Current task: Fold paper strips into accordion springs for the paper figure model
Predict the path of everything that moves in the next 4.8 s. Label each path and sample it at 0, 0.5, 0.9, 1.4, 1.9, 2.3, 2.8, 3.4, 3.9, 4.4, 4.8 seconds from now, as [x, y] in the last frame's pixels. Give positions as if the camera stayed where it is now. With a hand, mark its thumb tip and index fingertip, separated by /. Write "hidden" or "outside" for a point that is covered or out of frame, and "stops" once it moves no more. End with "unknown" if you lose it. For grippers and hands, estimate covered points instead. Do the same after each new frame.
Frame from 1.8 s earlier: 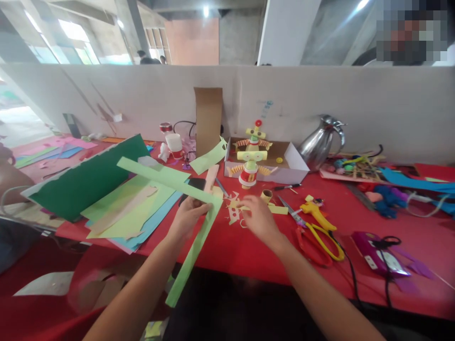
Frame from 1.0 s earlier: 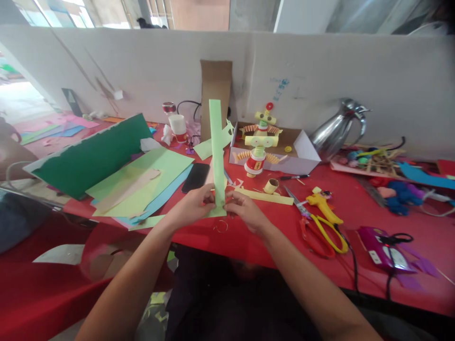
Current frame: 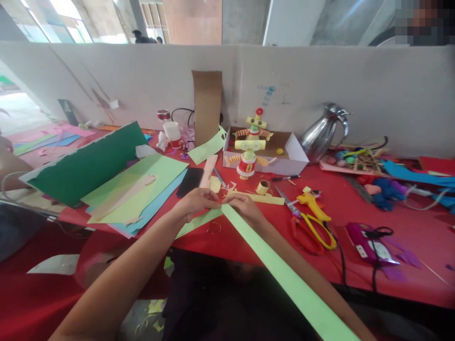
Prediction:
joined light green paper strips: [225, 208] [228, 202] [230, 202] [220, 189] [218, 198] [219, 200] [221, 204] [218, 209] [212, 199] [223, 195] [227, 193]
left hand: [223, 206]/[218, 201] [228, 198]/[220, 195] [227, 196]/[220, 191] [219, 193]/[218, 193] [218, 199]/[218, 199] [218, 203]/[219, 202] [216, 209]/[221, 199] [219, 205]/[221, 203] [214, 197]/[210, 199] [223, 195]/[219, 196] [226, 194]/[222, 195]
right hand: [226, 202]/[224, 202] [226, 198]/[226, 198] [225, 201]/[230, 199] [221, 189]/[222, 189] [219, 197]/[219, 199] [219, 199]/[220, 200] [221, 200]/[219, 200] [219, 205]/[217, 207] [220, 199]/[218, 190] [224, 195]/[223, 196] [228, 192]/[225, 195]

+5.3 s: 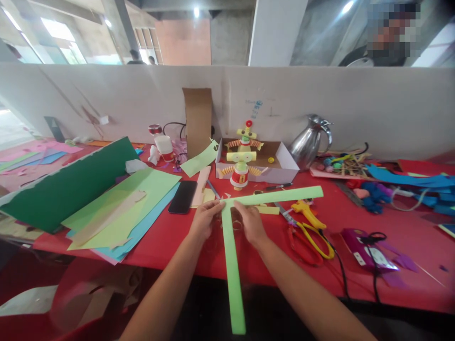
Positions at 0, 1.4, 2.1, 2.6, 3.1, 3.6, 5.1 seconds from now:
left hand: [226, 203]/[224, 205] [228, 207]/[227, 209] [234, 211]/[231, 212] [233, 211]/[230, 209] [229, 208]/[227, 210] [230, 211]/[228, 209] [227, 209]/[225, 207]
right hand: [233, 204]/[230, 206] [236, 210]/[233, 210] [235, 208]/[237, 210] [236, 207]/[242, 207] [232, 209]/[231, 212] [233, 209]/[234, 215] [233, 210]/[230, 209]

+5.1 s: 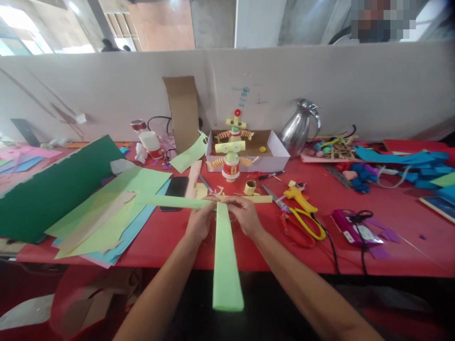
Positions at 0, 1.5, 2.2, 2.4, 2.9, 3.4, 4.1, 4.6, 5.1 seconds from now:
left hand: [219, 202]/[217, 201] [214, 200]/[212, 198] [225, 207]/[224, 202] [226, 210]/[226, 204] [225, 212]/[226, 209] [221, 206]/[222, 204] [222, 202]/[220, 203] [222, 201]/[222, 196] [220, 201]/[219, 199]
right hand: [225, 204]/[222, 202] [232, 216]/[227, 216] [225, 200]/[228, 204] [226, 200]/[228, 206] [224, 203]/[224, 209] [225, 201]/[224, 203] [222, 203]/[222, 204] [227, 202]/[223, 202] [223, 203]/[222, 199]

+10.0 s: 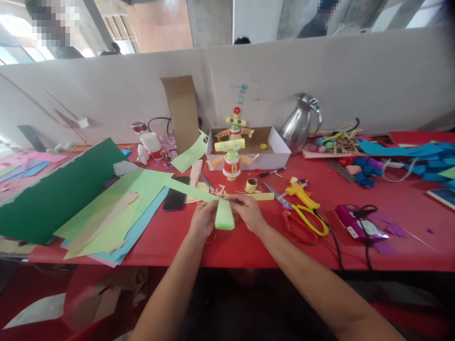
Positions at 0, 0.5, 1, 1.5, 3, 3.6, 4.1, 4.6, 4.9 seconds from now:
joined light green paper strips: [223, 202] [221, 202] [223, 199] [234, 214] [252, 225] [250, 225] [247, 227] [245, 228] [242, 214]
left hand: [221, 199]/[220, 200] [221, 199]/[224, 197] [222, 202]/[218, 194] [229, 218]/[223, 209] [240, 228]/[245, 224] [248, 230]/[246, 231] [242, 226]/[242, 233] [244, 224]/[244, 225] [239, 210]/[237, 212]
right hand: [227, 202]/[224, 199] [231, 205]/[222, 201] [226, 202]/[224, 200] [233, 223]/[232, 212] [251, 228]/[246, 232] [252, 232]/[249, 242] [244, 235]/[245, 242] [250, 226]/[258, 236] [265, 229]/[268, 229]

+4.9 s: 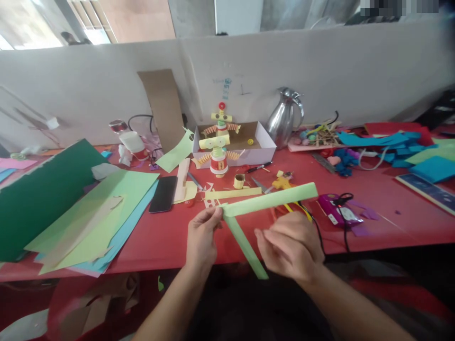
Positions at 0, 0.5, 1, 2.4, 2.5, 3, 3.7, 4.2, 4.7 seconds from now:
joined light green paper strips: [227, 211] [233, 216] [233, 223] [232, 225] [230, 219] [227, 208] [226, 202] [229, 200] [229, 197]
left hand: [224, 208]/[223, 210] [231, 215]/[228, 214] [228, 222]/[228, 222] [231, 228]/[235, 225] [229, 223]/[233, 222] [228, 208]/[227, 206] [227, 202]/[227, 200] [228, 204]/[229, 199] [228, 202]/[225, 197]
right hand: [249, 225]/[251, 225] [235, 226]/[231, 216] [234, 230]/[232, 223] [234, 229]/[233, 226] [233, 224]/[232, 222] [230, 210]/[228, 214] [233, 208]/[227, 206] [232, 203]/[234, 203] [232, 201]/[238, 201]

